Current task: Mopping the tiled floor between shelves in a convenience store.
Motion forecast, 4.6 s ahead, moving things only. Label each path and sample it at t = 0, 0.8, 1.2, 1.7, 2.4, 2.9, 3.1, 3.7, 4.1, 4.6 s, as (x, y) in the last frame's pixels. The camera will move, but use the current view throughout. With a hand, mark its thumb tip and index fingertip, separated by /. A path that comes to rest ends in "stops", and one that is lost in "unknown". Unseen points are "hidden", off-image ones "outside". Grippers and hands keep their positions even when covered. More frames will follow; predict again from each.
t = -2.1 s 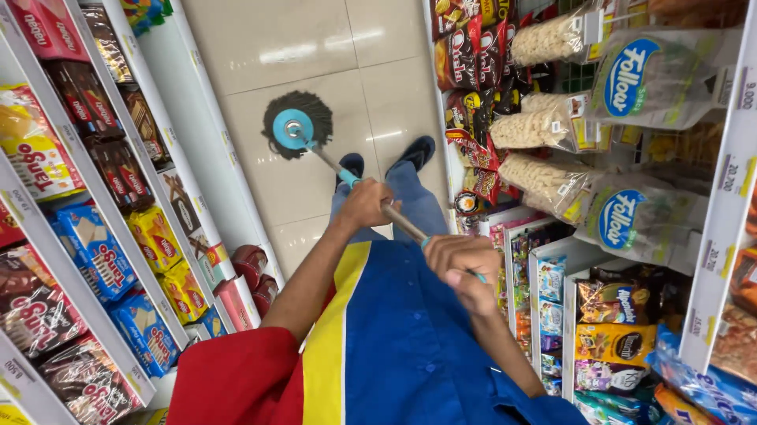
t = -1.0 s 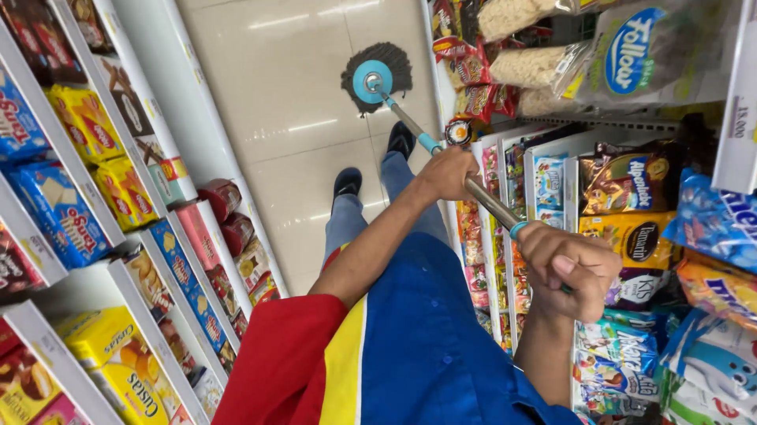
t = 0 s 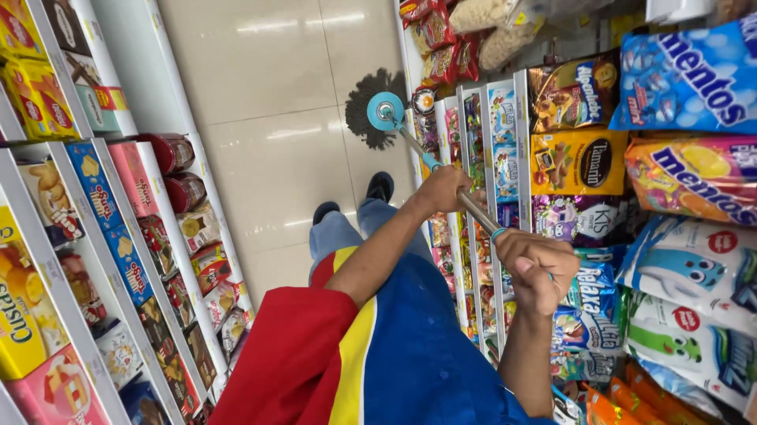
spin mop with turquoise head and metal handle: (384, 111) (262, 273) (403, 301) (280, 388) (407, 419) outside outside outside outside outside
left hand: (471, 204)/(460, 198) (406, 288)/(395, 289) (504, 321)/(484, 332) (390, 396)/(378, 394) outside/(469, 422) outside outside outside outside outside
right hand: (517, 265)/(525, 283) outside outside outside outside outside outside outside outside outside

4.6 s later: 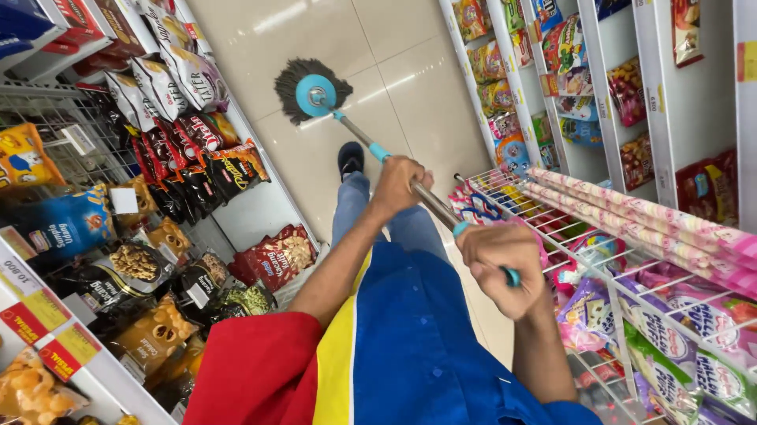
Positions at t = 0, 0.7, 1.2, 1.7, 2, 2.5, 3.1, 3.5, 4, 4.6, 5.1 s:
spin mop with turquoise head and metal handle: (316, 96) (331, 175) (347, 181) (451, 255) (444, 240) (443, 245) (452, 314) (391, 283) (387, 290) (385, 320) outside
left hand: (431, 178)/(415, 188) (407, 256)/(388, 262) (443, 277)/(441, 275) outside (480, 385)/(482, 385) (456, 345)/(467, 333) outside (441, 358)/(450, 341) outside (413, 394)/(421, 391) (405, 409)/(415, 404)
right hand: (465, 262)/(495, 287) (428, 409)/(435, 411) (496, 376)/(495, 357) outside outside (484, 413)/(483, 394) outside (471, 407)/(468, 387) outside outside outside

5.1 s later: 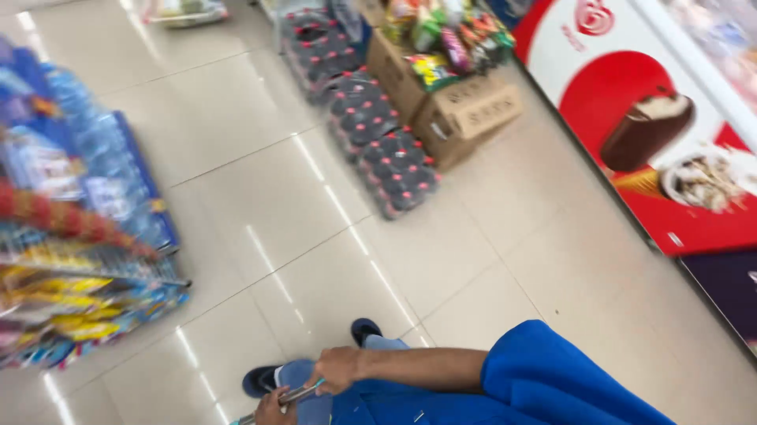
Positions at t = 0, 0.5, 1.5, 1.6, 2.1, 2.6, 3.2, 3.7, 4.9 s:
spin mop with turquoise head and metal handle: (298, 393) (376, 354) (168, 359) (201, 324) (320, 269) (195, 306) (328, 220) (311, 204) (348, 327)
left hand: (296, 391)/(288, 376) (503, 371)/(500, 356) (345, 332)/(321, 317) (379, 317)/(362, 297) (507, 258)/(508, 248) (355, 258)/(329, 249) (517, 161)/(519, 152) (460, 174)/(457, 172) (458, 243)/(435, 239)
right hand: (319, 391)/(307, 388) (578, 377)/(565, 361) (370, 327)/(359, 324) (412, 304)/(400, 301) (583, 228)/(578, 231) (380, 246)/(366, 244) (550, 138)/(532, 137) (504, 150)/(491, 149) (487, 242)/(473, 237)

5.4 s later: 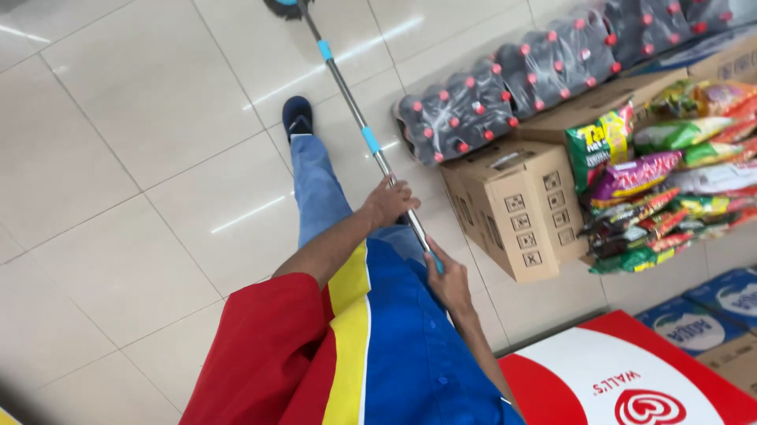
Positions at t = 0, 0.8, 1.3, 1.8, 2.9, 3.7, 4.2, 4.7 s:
spin mop with turquoise head and metal handle: (291, 5) (419, 110) (387, 82) outside outside outside outside outside
left hand: (396, 217)/(417, 209) (394, 263)/(407, 252) (409, 245)/(416, 236) (406, 180)/(410, 180) outside outside outside outside
right hand: (429, 259)/(429, 239) (446, 341)/(442, 318) (459, 330)/(452, 306) (445, 249)/(445, 225) outside outside unknown

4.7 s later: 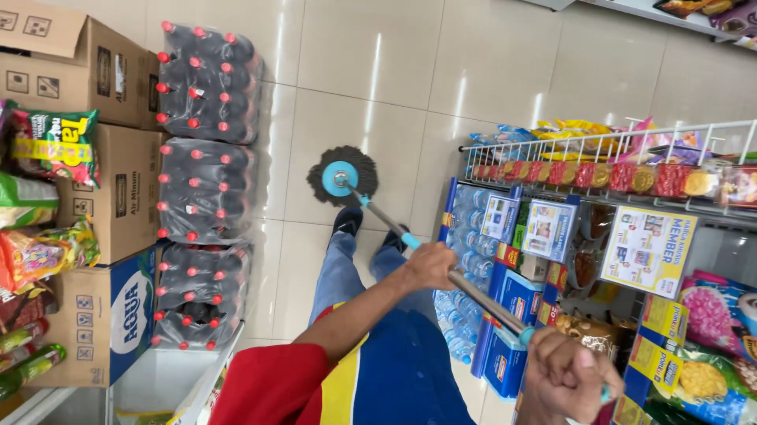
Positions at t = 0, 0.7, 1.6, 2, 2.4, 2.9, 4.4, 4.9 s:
spin mop with turquoise head and metal handle: (341, 178) (403, 268) (342, 349) (418, 380) outside outside outside outside
left hand: (462, 274)/(444, 278) (522, 357)/(490, 341) (431, 400)/(413, 393) outside outside outside outside outside
right hand: (576, 358)/(565, 387) outside outside outside outside outside outside outside

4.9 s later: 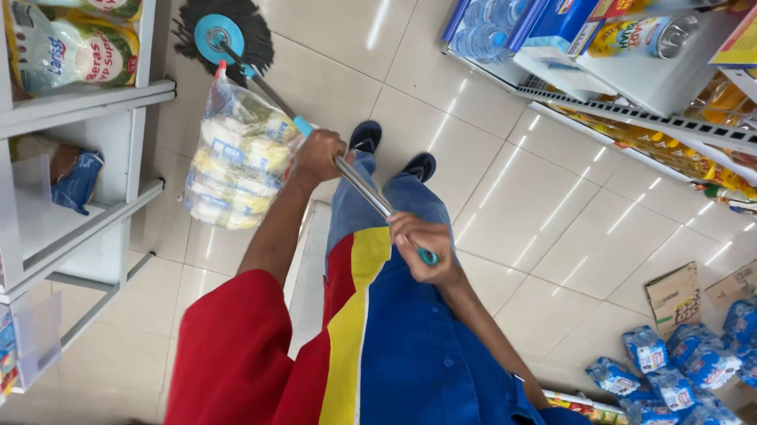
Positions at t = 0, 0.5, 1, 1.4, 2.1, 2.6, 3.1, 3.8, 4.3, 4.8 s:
spin mop with turquoise head and metal handle: (220, 39) (383, 135) (406, 233) (441, 297) (522, 304) (521, 327) (544, 315) (465, 415) (602, 341) (558, 362)
left hand: (356, 157)/(340, 159) (534, 202)/(513, 204) (523, 215)/(509, 229) (546, 206)/(524, 235) (619, 226)/(598, 248) (625, 243)/(617, 255) (674, 263)/(658, 270) (497, 326)/(496, 325) (736, 300)/(718, 280) (667, 303)/(653, 312)
right hand: (401, 236)/(415, 260) (641, 333)/(648, 360) (650, 362)/(662, 367) (735, 380)/outside outside outside outside outside outside outside

